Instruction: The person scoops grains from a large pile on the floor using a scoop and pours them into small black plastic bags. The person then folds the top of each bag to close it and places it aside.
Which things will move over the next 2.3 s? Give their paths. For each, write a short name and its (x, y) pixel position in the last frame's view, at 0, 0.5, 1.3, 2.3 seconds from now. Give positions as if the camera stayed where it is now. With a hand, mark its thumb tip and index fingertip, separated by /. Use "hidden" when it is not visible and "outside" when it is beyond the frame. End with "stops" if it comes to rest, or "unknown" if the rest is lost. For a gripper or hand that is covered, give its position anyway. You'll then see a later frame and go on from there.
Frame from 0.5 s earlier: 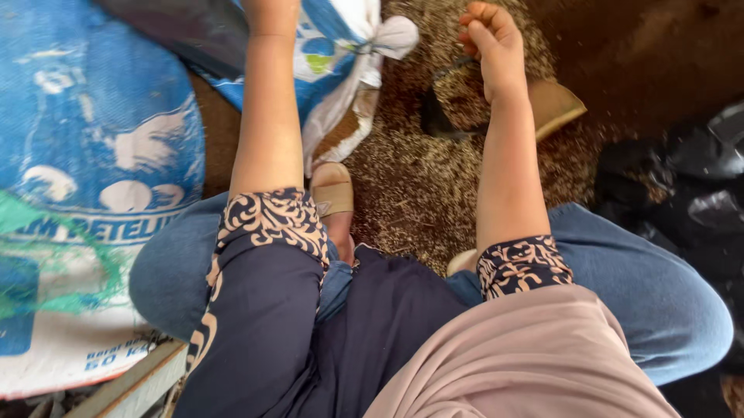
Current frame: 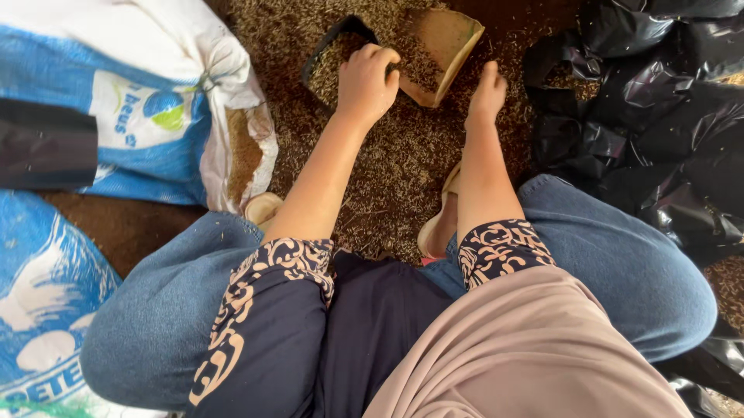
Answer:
small black plastic bag with grain mix: (346, 66) (371, 80) (367, 73) (367, 73)
tan plastic scoop: (439, 56) (432, 37) stops
left hand: (395, 68)/(394, 58) (385, 49)/(380, 25) (397, 42)/(398, 19) (454, 91)/(463, 78)
right hand: (486, 64)/(491, 70) (449, 42)/(469, 25) (492, 112)/(502, 101) (422, 108)/(430, 101)

